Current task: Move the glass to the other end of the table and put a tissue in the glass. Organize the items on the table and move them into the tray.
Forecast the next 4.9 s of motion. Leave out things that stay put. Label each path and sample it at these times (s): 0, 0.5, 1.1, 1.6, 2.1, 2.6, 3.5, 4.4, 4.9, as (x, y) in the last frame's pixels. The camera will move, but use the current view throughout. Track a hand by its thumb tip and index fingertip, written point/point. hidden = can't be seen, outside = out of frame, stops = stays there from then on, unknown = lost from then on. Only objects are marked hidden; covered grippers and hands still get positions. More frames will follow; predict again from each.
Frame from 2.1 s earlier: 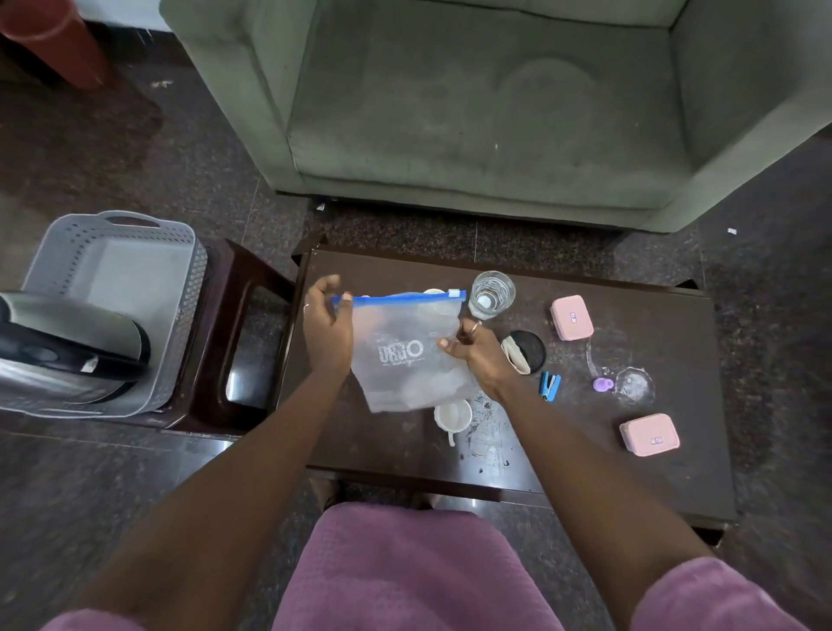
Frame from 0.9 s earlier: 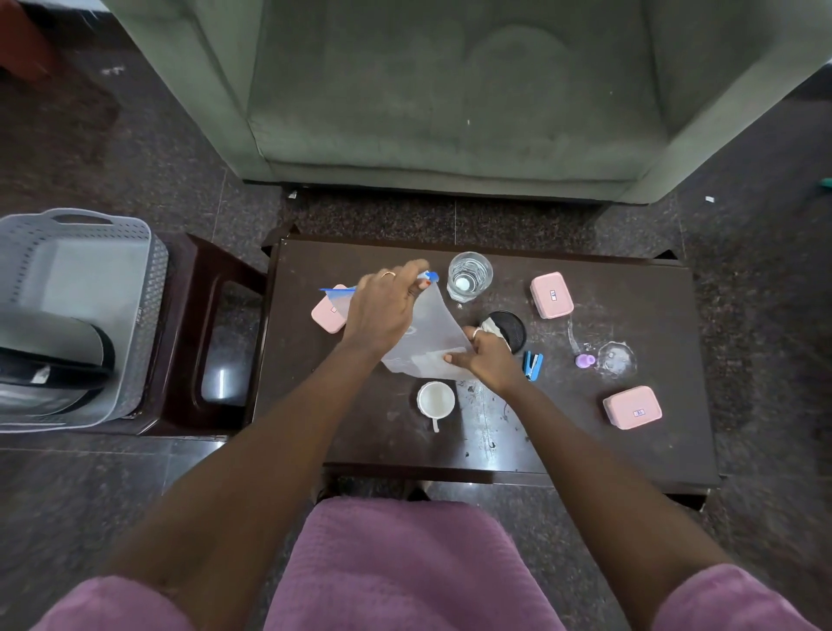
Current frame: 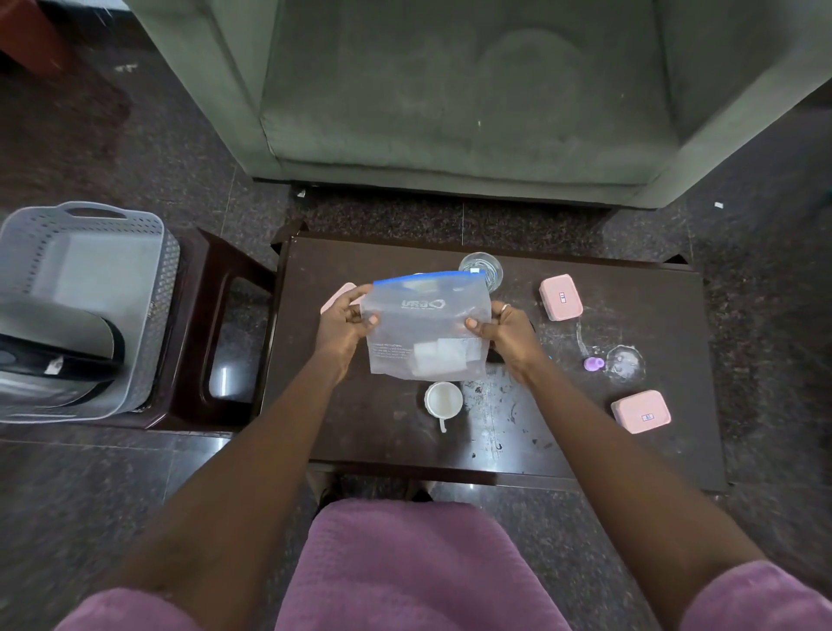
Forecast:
clear zip bag with blue seal: (426, 329) (393, 327) (338, 378) stops
black mesh holder with tissues: (514, 333) (514, 333) (514, 333) (514, 333) (498, 328) (511, 287) (514, 277) (522, 283) (522, 283)
left hand: (377, 326)/(371, 295) (341, 309)/(342, 307) (299, 359)/(294, 349) (410, 318)/(403, 290) (495, 302)/(477, 242) (489, 298)/(477, 252) (490, 293)/(470, 250) (493, 316)/(476, 280) (468, 353)/(451, 324)
right hand: (465, 325)/(466, 313) (436, 306)/(445, 308) (379, 375)/(382, 347) (446, 340)/(459, 319) (483, 352)/(501, 312) (499, 310)/(518, 263) (499, 299)/(520, 253) (500, 327)/(530, 289) (578, 401)/(603, 395)

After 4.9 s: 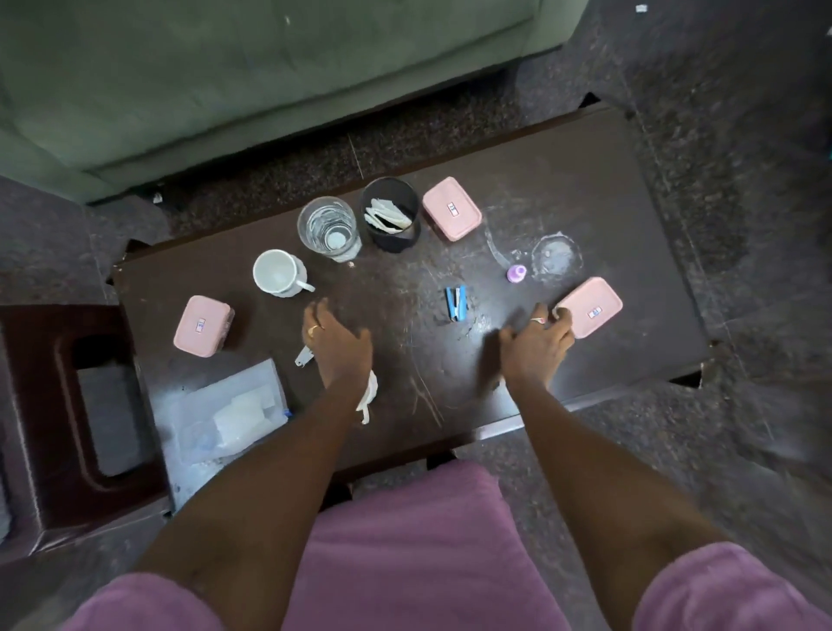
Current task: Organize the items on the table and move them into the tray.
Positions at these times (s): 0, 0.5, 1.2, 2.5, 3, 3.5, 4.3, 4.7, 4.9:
white mug: (278, 273) (278, 273) (288, 270) outside outside outside stops
white mug: (368, 389) (357, 388) (355, 388) outside outside outside stops
small pink lidded box: (203, 325) (203, 325) (203, 325) (203, 325) (203, 325) (203, 325) (208, 318) (196, 317) (127, 330)
left hand: (355, 328)/(323, 302) (322, 298)/(266, 273) (304, 292)/(275, 242) outside unknown
right hand: (508, 331)/(536, 312) (347, 420)/(365, 358) (353, 409)/(333, 374) outside outside outside (360, 344)/(366, 326) (323, 336)/(313, 327) (319, 341)/(315, 333)

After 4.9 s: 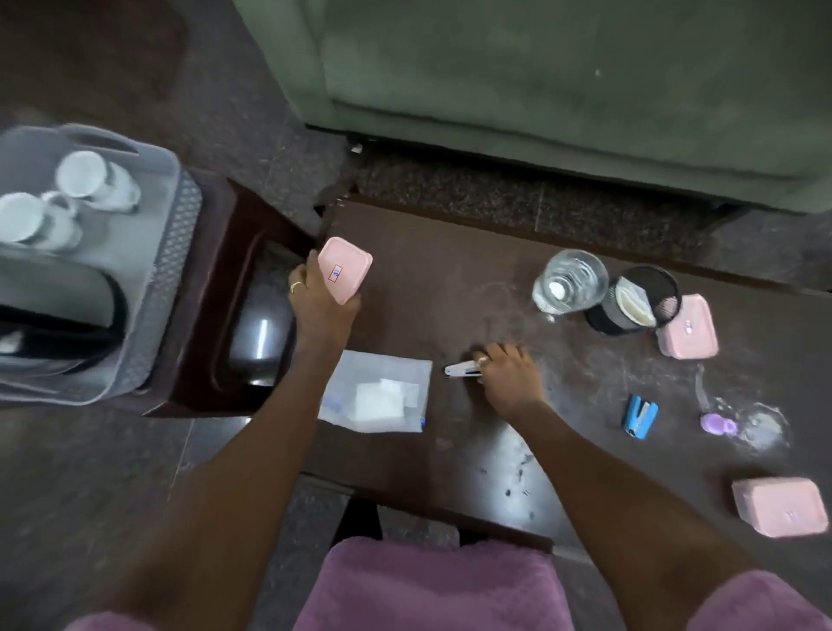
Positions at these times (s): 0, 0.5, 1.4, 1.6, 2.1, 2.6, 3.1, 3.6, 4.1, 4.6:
small pink lidded box: (342, 268) (94, 219) (101, 210) (97, 210) (60, 208) (51, 216) (57, 220) stops
small pink lidded box: (688, 327) (688, 327) (688, 327) (688, 327) (688, 327) (688, 327) (688, 327) (688, 327) (678, 314) (763, 330)
small pink lidded box: (781, 506) (781, 506) (781, 506) (781, 506) (781, 506) (781, 506) (781, 506) (781, 506) (815, 493) outside
silver stapler with yellow tips: (467, 368) (219, 228) (84, 168) (67, 159) (93, 222) (106, 312) (76, 321) stops
left hand: (355, 295)/(310, 253) (136, 237)/(72, 237) (91, 233)/(53, 210) (89, 231)/(41, 212) (43, 233)/(16, 197) (69, 233)/(70, 204) (151, 243)/(160, 214) (586, 367)/(610, 354) (740, 341)/(637, 324) (778, 369)/(728, 319)
right hand: (484, 368)/(478, 357) (235, 247)/(240, 220) (108, 189)/(126, 174) (97, 182)/(112, 164) (130, 215)/(124, 212) (59, 272)/(74, 275) (241, 277)/(229, 267) (587, 389)/(581, 382) (747, 443)/(806, 460) (775, 433)/outside

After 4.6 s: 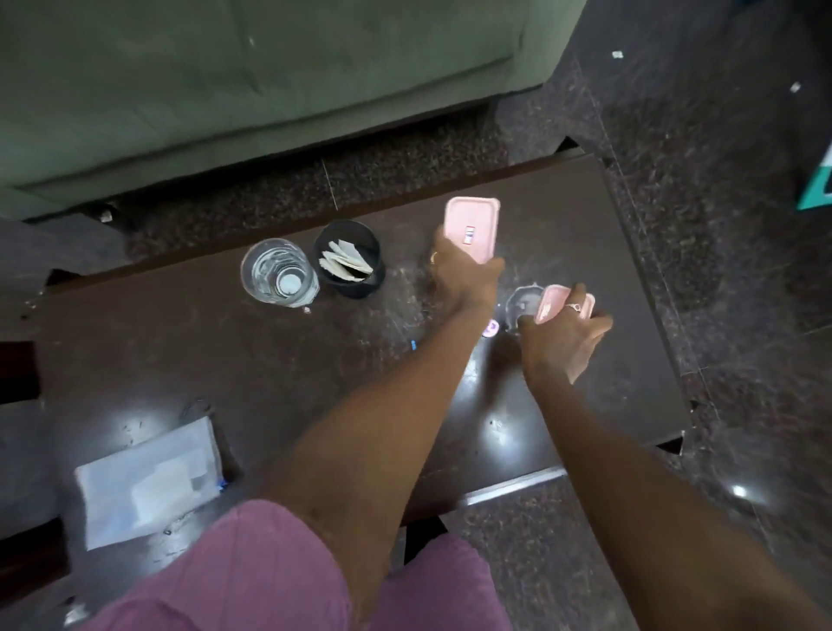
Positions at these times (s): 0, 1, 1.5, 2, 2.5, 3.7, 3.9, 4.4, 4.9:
small pink lidded box: (471, 230) outside outside outside outside stops
small pink lidded box: (564, 306) outside outside outside outside stops
small blue stapler: (413, 345) (413, 345) (413, 345) (413, 345) (413, 345) (430, 346) (369, 341) outside outside
small purple bottle: (490, 328) (490, 328) (490, 328) (490, 328) (490, 328) (410, 339) (396, 341) (6, 390) outside
left hand: (496, 260)/(443, 234) outside outside outside outside (415, 348)/(407, 336) (360, 353)/(352, 345) outside outside
right hand: (530, 315)/(578, 286) outside outside outside outside (460, 339)/(460, 337) (393, 346)/(394, 338) outside outside

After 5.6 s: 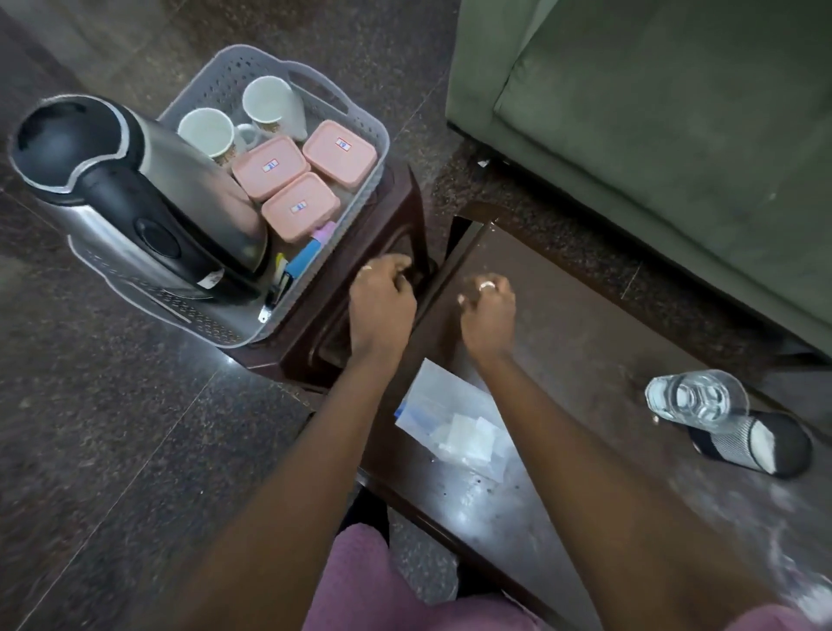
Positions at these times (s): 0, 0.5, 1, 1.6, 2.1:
clear zip bag with blue seal: (452, 422) (466, 421) (463, 410) (346, 180) (315, 176)
left hand: (393, 280)/(404, 258) (438, 387)/(408, 374) (415, 372)/(411, 378) (273, 215)/(270, 218) (271, 212)/(288, 227)
right hand: (466, 298)/(467, 283) (508, 426)/(522, 431) (513, 415)/(513, 419) (371, 175)/(432, 140) (326, 163)/(349, 119)

